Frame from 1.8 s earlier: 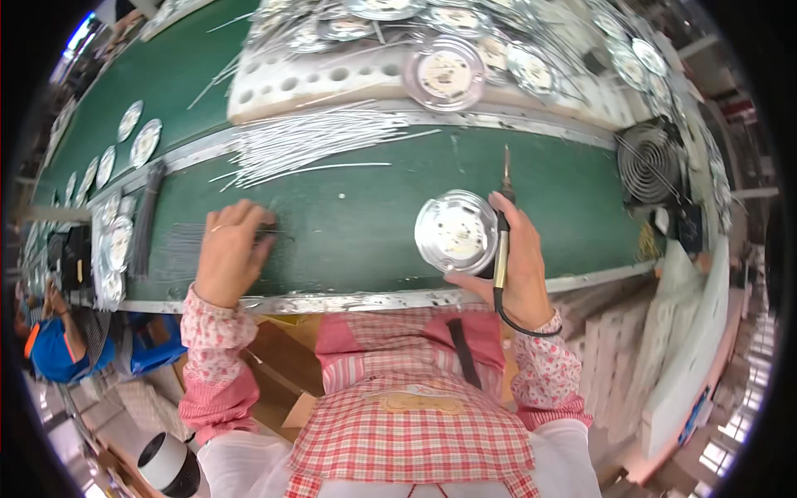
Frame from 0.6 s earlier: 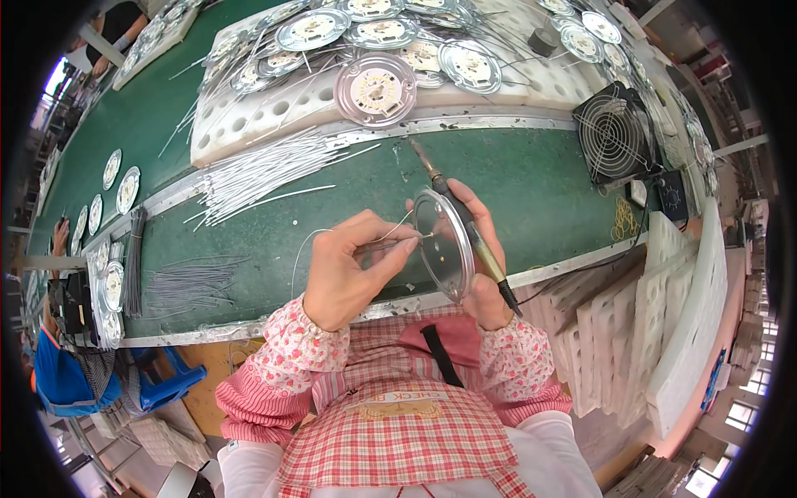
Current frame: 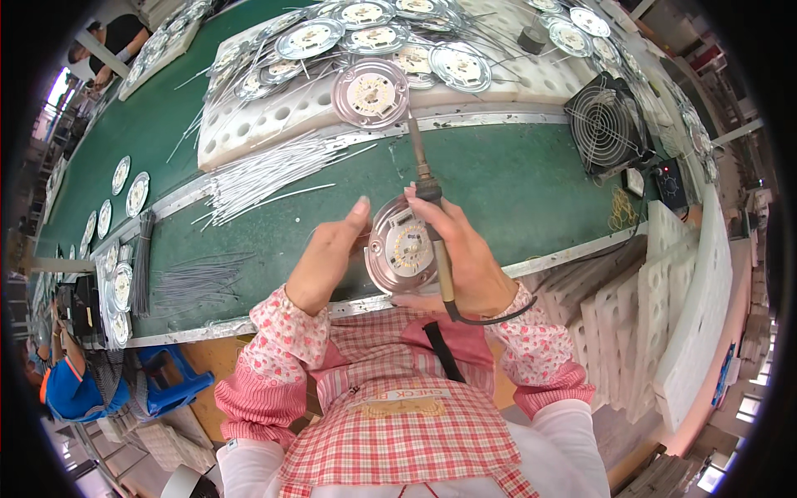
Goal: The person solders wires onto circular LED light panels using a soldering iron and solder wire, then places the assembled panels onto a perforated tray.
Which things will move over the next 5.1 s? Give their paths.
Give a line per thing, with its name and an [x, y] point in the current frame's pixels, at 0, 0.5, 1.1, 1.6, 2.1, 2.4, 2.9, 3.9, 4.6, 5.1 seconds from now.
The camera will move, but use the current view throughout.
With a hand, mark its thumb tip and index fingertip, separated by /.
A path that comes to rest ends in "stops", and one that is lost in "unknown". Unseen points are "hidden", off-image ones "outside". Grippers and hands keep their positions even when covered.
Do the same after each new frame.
soldering iron: [432, 212] [398, 210] [466, 268] [467, 270] [478, 255] [449, 226] [464, 271] [437, 267] [465, 218] [456, 225]
round LED panel: [403, 247] [390, 236] [397, 235] [398, 236] [397, 236] [398, 236] [397, 236] [415, 271] [422, 213] [419, 219]
thin solder wire: [309, 227] [302, 226] [332, 225] [333, 226] [323, 260] [323, 254] [321, 258] [276, 188] [337, 230] [334, 242]
white lead wire: hidden hidden hidden hidden hidden hidden hidden [304, 198] [332, 243] [331, 245]
left hand: [379, 227]/[386, 226] [352, 217]/[337, 215] [381, 242]/[372, 237] [384, 239]/[379, 235] [359, 259]/[389, 229] [363, 260]/[390, 228] [365, 261]/[390, 228] [315, 190]/[312, 179] [398, 230]/[400, 219] [397, 237]/[403, 223]
right hand: [403, 299]/[420, 199] [400, 278]/[384, 199] [450, 260]/[441, 249] [454, 260]/[443, 255] [441, 248]/[444, 223] [418, 250]/[437, 215] [457, 263]/[444, 254] [418, 317]/[418, 264] [434, 233]/[449, 203] [430, 240]/[440, 207]

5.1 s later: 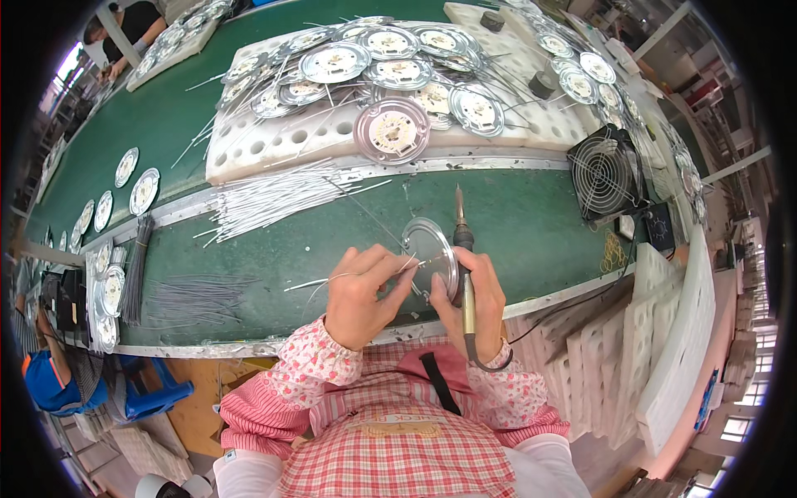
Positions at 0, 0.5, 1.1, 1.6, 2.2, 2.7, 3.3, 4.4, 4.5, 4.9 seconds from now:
soldering iron: [466, 268] [443, 281] [439, 245] [446, 282] [467, 314] [459, 321] [428, 267] [660, 270] [651, 257] [625, 213]
round LED panel: [431, 260] [420, 284] [406, 271] [402, 277] [403, 279] [400, 279] [400, 275] [299, 56] stops
thin solder wire: [346, 275] hidden hidden [338, 270] [343, 268] [334, 299] hidden hidden hidden hidden
gray lead wire: [370, 214] [384, 205] [401, 194] [433, 220] [470, 251] [470, 251] hidden hidden hidden hidden
white lead wire: [342, 278] [331, 283] [307, 302] [304, 289] [303, 290] [297, 292] [289, 293] hidden hidden hidden
left hand: [407, 275]/[415, 263] [400, 288]/[409, 280] [394, 275]/[387, 267] [384, 280]/[375, 272] [392, 284]/[388, 277] [371, 297]/[393, 270] [374, 286]/[390, 259] [176, 160]/[185, 174] [152, 190]/[165, 204] [139, 201]/[155, 211]
right hand: [439, 280]/[453, 251] [411, 305]/[435, 267] [393, 318]/[424, 227] [418, 304]/[435, 264] [457, 306]/[444, 298] [450, 311]/[439, 304] [392, 315]/[421, 248] [665, 261]/[660, 257] [658, 247]/[652, 245] [625, 236]/[624, 230]

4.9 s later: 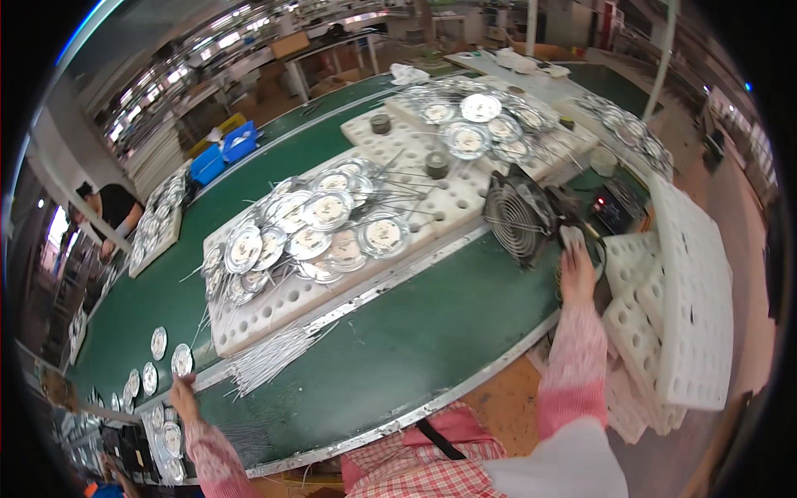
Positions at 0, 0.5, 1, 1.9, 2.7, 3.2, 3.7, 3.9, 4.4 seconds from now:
round LED panel: [243, 247] [243, 247] [217, 259] [392, 26] [456, 68] hidden hidden hidden hidden
round LED panel: [158, 342] [158, 342] [158, 342] [158, 342] [158, 342] [158, 342] [158, 342] [158, 342] [177, 337]
foam tray piled with LED panels: [309, 247] [309, 247] [268, 258] [446, 68] [487, 105] stops
white perforated foam tray: [691, 293] [691, 293] [691, 293] [691, 293] [691, 293] [697, 265] [502, 28] [230, 163] [278, 254]
left hand: [174, 373]/[190, 378] [223, 307]/[224, 324] [191, 314]/[195, 326] [284, 73]/[281, 80] [367, 97]/[375, 103] unknown
right hand: [578, 247]/[579, 239] [438, 225]/[446, 232] [369, 220]/[385, 215] [562, 66]/[559, 73] [580, 149]/[576, 158] [669, 266]/[682, 246] [566, 70]/[552, 29] [284, 211]/[244, 194] [305, 310]/[282, 299]

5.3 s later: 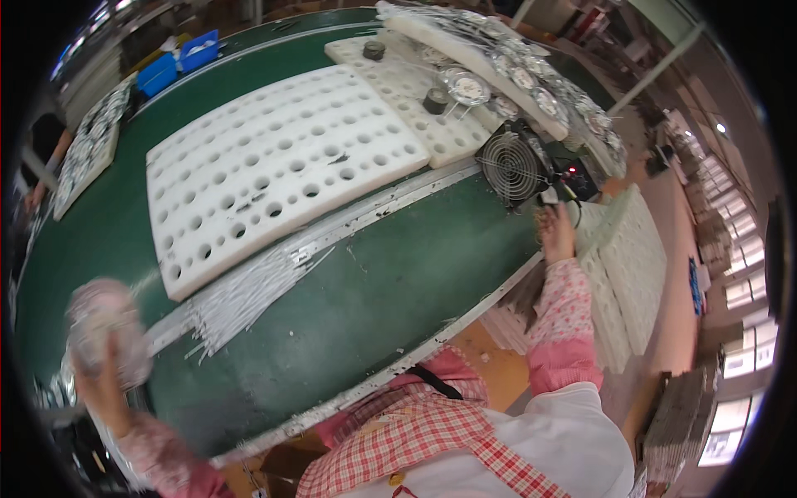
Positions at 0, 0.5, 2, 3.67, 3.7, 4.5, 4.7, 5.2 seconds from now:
soldering iron: [557, 212] [569, 192] [394, 281] [381, 309] [380, 309] [420, 320] [420, 315] [416, 306]
round LED panel: [105, 321] [419, 240] [379, 297] [362, 331] [361, 330] [355, 324] stops
round LED panel: [108, 336] [429, 238] [440, 228] stops
round LED panel: [115, 350] [425, 248] stops
thin solder wire: hidden hidden [228, 397] [299, 347] [298, 346] [308, 362] [314, 361] [323, 354]
gray lead wire: hidden hidden [260, 379] [294, 380] stops
left hand: [103, 338]/[80, 327] [425, 243]/[390, 221] [271, 357]/[266, 355] [363, 331]/[346, 332] [364, 329]/[344, 330] [353, 341]/[351, 350] [356, 338]/[355, 347] [358, 334]/[356, 340]
right hand: [563, 201]/[553, 201] [584, 196]/[576, 192] [381, 328]/[371, 271] [360, 364]/[361, 299] [357, 361]/[359, 299] [407, 325]/[394, 322] [410, 322]/[395, 320] [411, 313]/[395, 314]

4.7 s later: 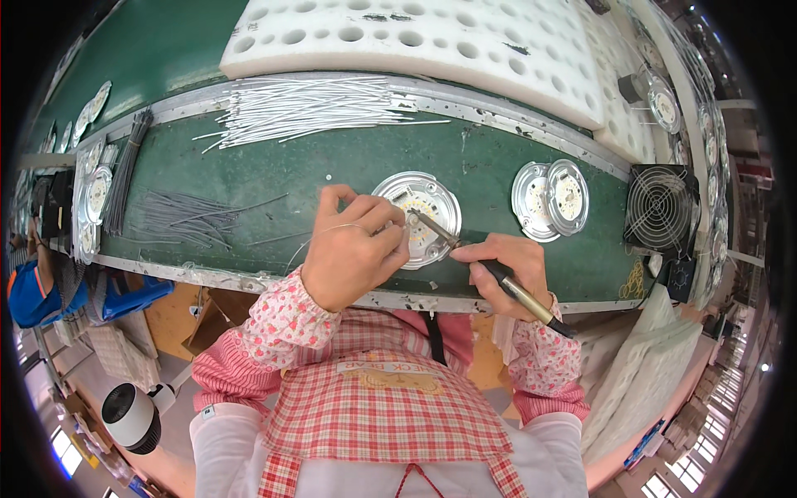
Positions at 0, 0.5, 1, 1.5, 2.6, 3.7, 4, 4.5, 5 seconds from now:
soldering iron: [489, 268] [490, 253] [501, 255] [470, 276] [500, 233] [491, 203] [520, 280] [491, 285] [506, 267]
round LED panel: [416, 219] [414, 218] [413, 218] [437, 266] [469, 212] [441, 208] [436, 221] stops
thin solder wire: [333, 227] [349, 226] [330, 243] [401, 110] [357, 212] [356, 173] [355, 192] [357, 203] [364, 206]
gray lead wire: [286, 238] [288, 237] [279, 239] hidden [424, 172] [420, 139] [426, 142] stops
white lead wire: hidden hidden hidden hidden [345, 200] [310, 173] [336, 162] [337, 163] [333, 168]
left hand: [399, 235]/[390, 244] [405, 233]/[398, 238] [369, 236]/[404, 209] [427, 124]/[430, 113] [437, 223]/[452, 212] [421, 175]/[403, 162] [411, 221]/[407, 221] [420, 234]/[413, 230] [422, 231]/[421, 226]
right hand: [474, 266]/[459, 250] [479, 256]/[463, 243] [496, 246]/[479, 234] [442, 309]/[459, 261] [473, 240]/[492, 203] [436, 234]/[491, 172] [494, 261]/[498, 239] [487, 278]/[477, 266] [509, 257]/[489, 246]

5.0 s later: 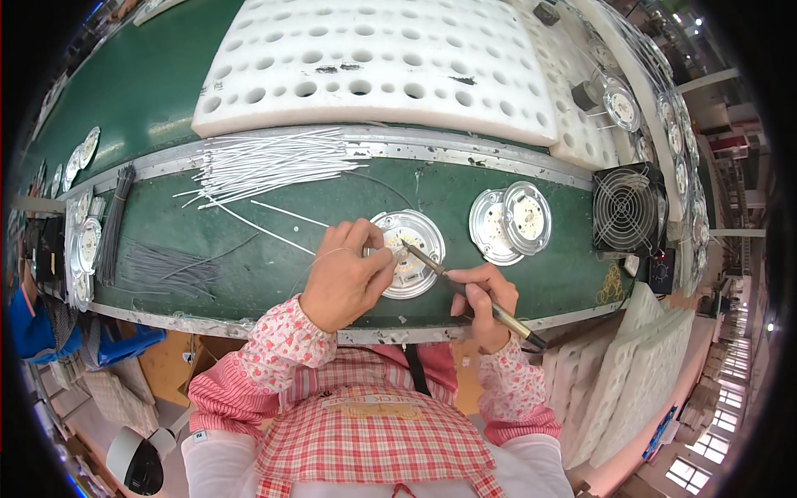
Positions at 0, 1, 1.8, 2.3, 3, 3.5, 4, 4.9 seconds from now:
soldering iron: [471, 294] [466, 302] [519, 224] [550, 215] [491, 229] [432, 230] [449, 244] [425, 244]
round LED panel: [403, 254] [399, 253] [439, 162] [429, 112] [404, 8] [381, 21] stops
round LED panel: [527, 218] [527, 218] [527, 218] [528, 213] [459, 243] [411, 247] [427, 266] [394, 261]
thin solder wire: [331, 251] [317, 269] hidden hidden hidden [205, 245] [310, 250] [324, 233]
gray lead wire: [382, 184] [382, 184] hidden hidden [439, 69] [448, 60] stops
white lead wire: [301, 218] [301, 218] [390, 115] [450, 61] stops
gray lead wire: hidden hidden hidden hidden hidden [247, 234] [359, 265] [282, 267]
left hand: [388, 270]/[386, 265] [363, 268]/[395, 246] [446, 151]/[436, 127] [290, 234]/[283, 226] outside [265, 231]/[263, 220] [398, 269]/[396, 255] [410, 257]/[392, 244]
right hand: [472, 284]/[453, 276] [460, 292]/[444, 281] [449, 259]/[525, 197] [488, 231]/[551, 182] [425, 269]/[488, 211] [395, 284]/[422, 206] [468, 294]/[434, 202] [362, 297]/[415, 224]

